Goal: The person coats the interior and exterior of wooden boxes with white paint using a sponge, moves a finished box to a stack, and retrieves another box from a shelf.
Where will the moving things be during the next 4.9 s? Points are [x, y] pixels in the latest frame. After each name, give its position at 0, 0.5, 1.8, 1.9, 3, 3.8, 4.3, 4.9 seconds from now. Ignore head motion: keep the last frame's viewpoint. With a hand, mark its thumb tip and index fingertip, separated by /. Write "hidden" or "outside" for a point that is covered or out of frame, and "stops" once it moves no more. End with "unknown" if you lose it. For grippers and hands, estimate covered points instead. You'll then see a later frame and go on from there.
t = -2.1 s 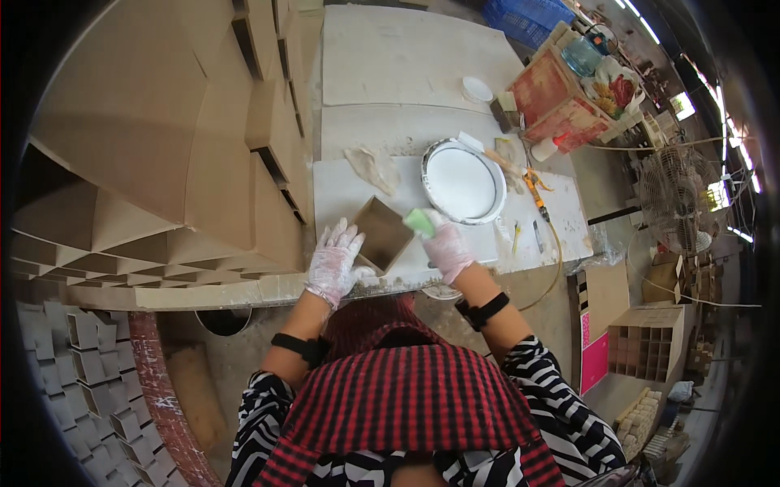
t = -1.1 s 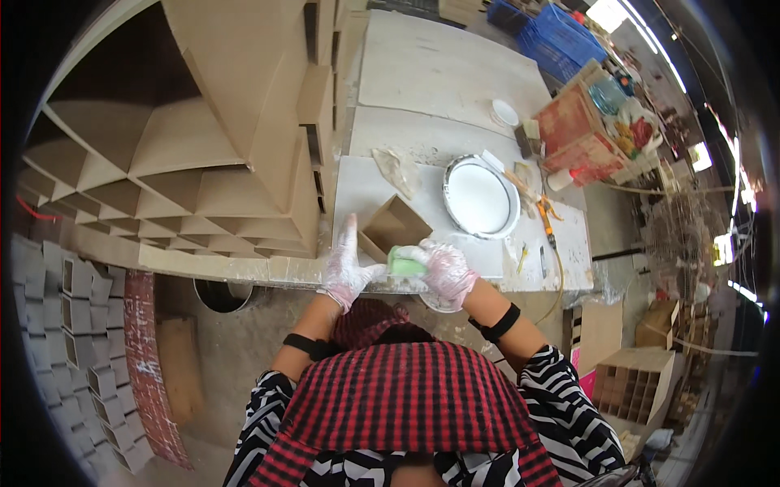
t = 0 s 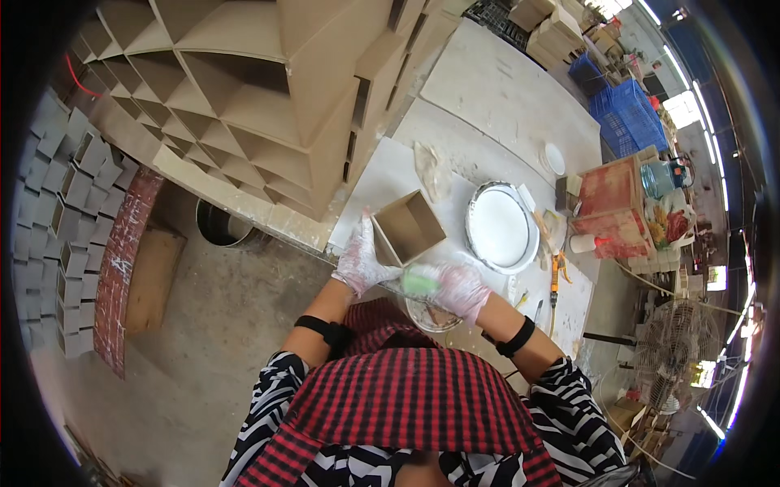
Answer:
small open wooden box: [408, 229] [408, 231] [401, 229] [403, 230] [394, 225] [392, 240] [400, 241] [397, 226]
green sponge: [418, 282] [404, 194] [441, 240] [442, 245] [489, 234] [494, 240] [434, 245] [426, 255]
left hand: [401, 269]/[364, 208] [393, 236]/[374, 213] [389, 232]/[372, 210] [388, 233]/[370, 210] [396, 236]/[404, 226] [365, 228]/[381, 225] [386, 224]/[403, 225] [400, 205]/[423, 210]
right hand: [421, 282]/[412, 267] [413, 196]/[408, 190] [439, 243]/[437, 231] [443, 249]/[440, 237] [494, 246]/[497, 241] [494, 232]/[484, 231] [435, 254]/[431, 234] [436, 260]/[429, 235]

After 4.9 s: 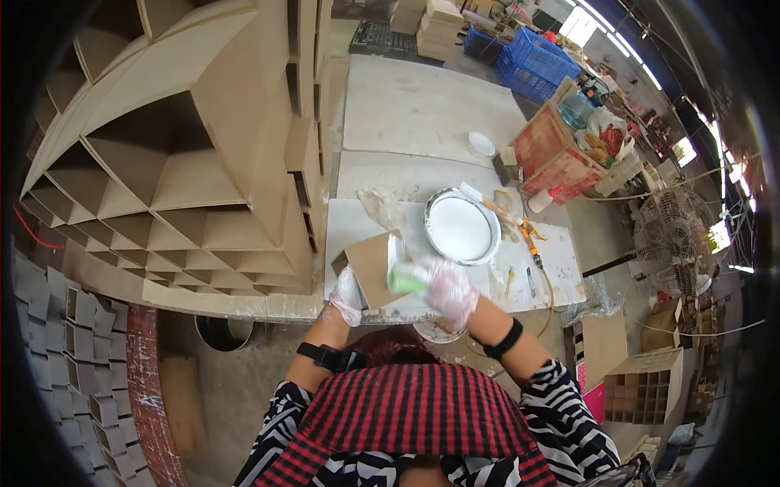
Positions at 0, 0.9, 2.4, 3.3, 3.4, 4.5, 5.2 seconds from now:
small open wooden box: [373, 270] [405, 246] [406, 268] [418, 271] [413, 268] [409, 234] [402, 229]
green sponge: [406, 282] [399, 276] [447, 217] [403, 213] [436, 186] [433, 244] [430, 246]
left hand: [367, 253]/[387, 248] [406, 238]/[420, 236] [384, 241]/[403, 231] [407, 250]/[422, 247] [398, 249]/[413, 247] [376, 217]/[408, 211] [366, 218]/[401, 210]
right hand: [416, 283]/[400, 266] [419, 279]/[394, 258] [447, 241]/[440, 215] [411, 222]/[401, 198] [434, 199]/[435, 177] [436, 251]/[434, 233] [436, 259]/[432, 235]

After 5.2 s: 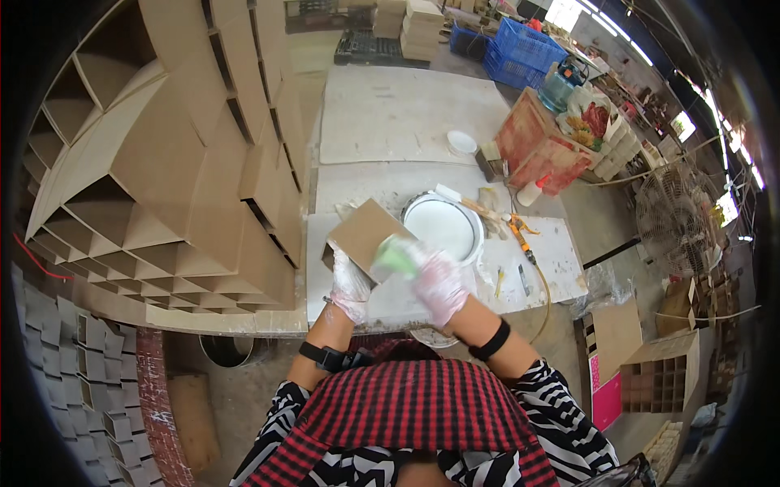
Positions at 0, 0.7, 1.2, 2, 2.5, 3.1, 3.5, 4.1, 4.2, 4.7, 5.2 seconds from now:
small open wooden box: [369, 240] [379, 252] [396, 270] [382, 260] [374, 259] [387, 271] [392, 273] [387, 275] [379, 268] [371, 250] [363, 234]
green sponge: [394, 256] [404, 274] [372, 226] [413, 234] [396, 281] [392, 207] [369, 227] [417, 192] [422, 204] [419, 228] [387, 264]
left hand: [330, 232]/[368, 221] [353, 236]/[385, 230] [370, 244]/[391, 238] [371, 246]/[392, 238] [377, 250]/[396, 238] [382, 257]/[398, 250] [384, 259]/[398, 251] [371, 258]/[389, 249] [362, 253]/[378, 244] [341, 235]/[366, 223] [335, 229]/[363, 214]
right hand: [402, 268]/[394, 244] [415, 273]/[398, 256] [387, 248]/[367, 233] [409, 249]/[399, 227] [404, 270]/[389, 254] [393, 235]/[383, 214] [379, 240]/[368, 219] [406, 195]/[406, 182] [416, 197]/[414, 191] [415, 224]/[419, 207] [391, 276]/[381, 251]

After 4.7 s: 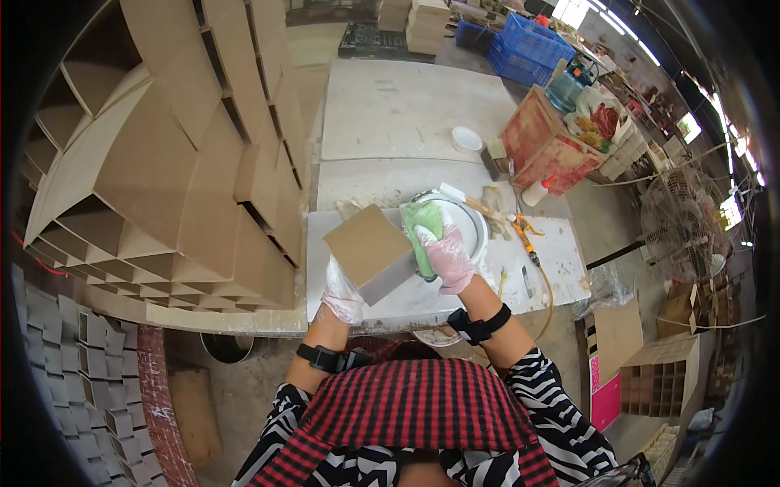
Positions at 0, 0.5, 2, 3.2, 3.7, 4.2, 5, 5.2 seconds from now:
small open wooden box: [372, 252] [364, 236] [381, 254] [376, 255] [379, 266] [383, 261] [382, 258] [393, 271]
green sponge: [422, 231] [387, 269] [379, 299] [407, 273] [411, 232] [373, 282] [357, 301] [369, 214]
left hand: [341, 236]/[367, 224] [335, 231]/[364, 216] [363, 233]/[390, 228] [367, 242]/[390, 233] [351, 240]/[380, 232] [356, 241]/[383, 238] stops
right hand: [417, 227]/[422, 209] [391, 281]/[382, 256] [388, 280]/[375, 276] [416, 271]/[397, 259] [413, 252]/[398, 235] [383, 275]/[374, 261] [366, 290]/[349, 275] [376, 244]/[360, 220]

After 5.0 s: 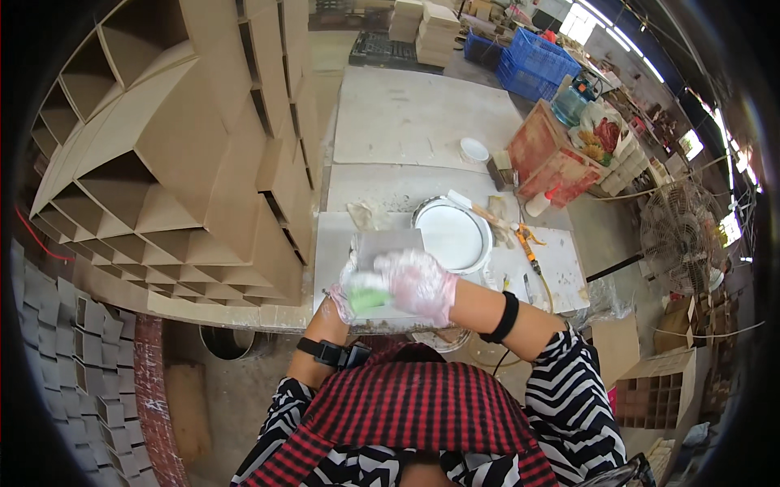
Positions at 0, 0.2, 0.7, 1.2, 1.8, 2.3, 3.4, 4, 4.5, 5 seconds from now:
small open wooden box: [390, 258] [400, 271] [388, 272] [386, 266] [383, 251] [372, 245] [375, 246] [402, 260] [388, 256] [408, 267]
green sponge: [367, 296] [381, 213] [396, 217] [410, 262] [426, 223] [420, 231] [431, 232] [420, 219] [379, 232] [383, 239]
left hand: [362, 237]/[393, 239] [365, 241]/[395, 242] [362, 243]/[396, 245] [359, 235]/[396, 237] [360, 247]/[378, 240] [344, 235]/[368, 222] [347, 228]/[374, 216] [361, 233]/[395, 231] [362, 230]/[389, 224] [382, 247]/[394, 236]
right hand: [376, 285]/[360, 271] [387, 241]/[372, 219] [403, 234]/[391, 215] [414, 271]/[401, 254] [419, 220]/[420, 206] [417, 245]/[416, 218] [422, 244]/[424, 222] [420, 242]/[407, 225] [387, 242]/[377, 224] [386, 251]/[370, 235]

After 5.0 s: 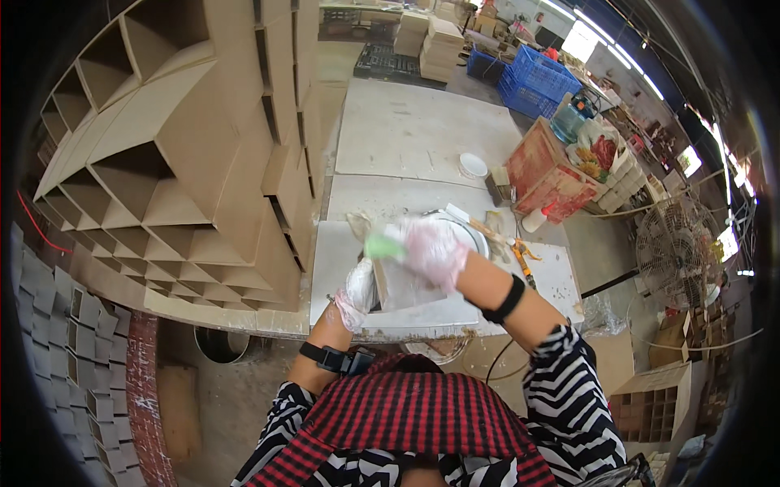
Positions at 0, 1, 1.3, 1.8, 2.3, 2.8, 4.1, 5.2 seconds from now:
small open wooden box: [407, 276] [396, 266] [391, 257] [384, 254] [374, 262] [383, 273] [373, 267] [385, 277]
green sponge: [384, 247] [380, 225] [372, 283] [423, 221] [417, 267] [406, 231] [399, 303] [422, 202]
left hand: [383, 255]/[394, 245] [362, 242]/[387, 236] [364, 243]/[391, 237] [347, 238]/[373, 232] [374, 245]/[389, 239] [402, 270]/[403, 250] [382, 259]/[393, 243] [375, 262]/[387, 256]
right hand: [386, 259]/[372, 243] [386, 246]/[380, 230] [375, 279]/[369, 266] [407, 239]/[404, 224] [416, 270]/[408, 256] [411, 255]/[399, 242] [412, 298]/[393, 284] [413, 203]/[414, 185]

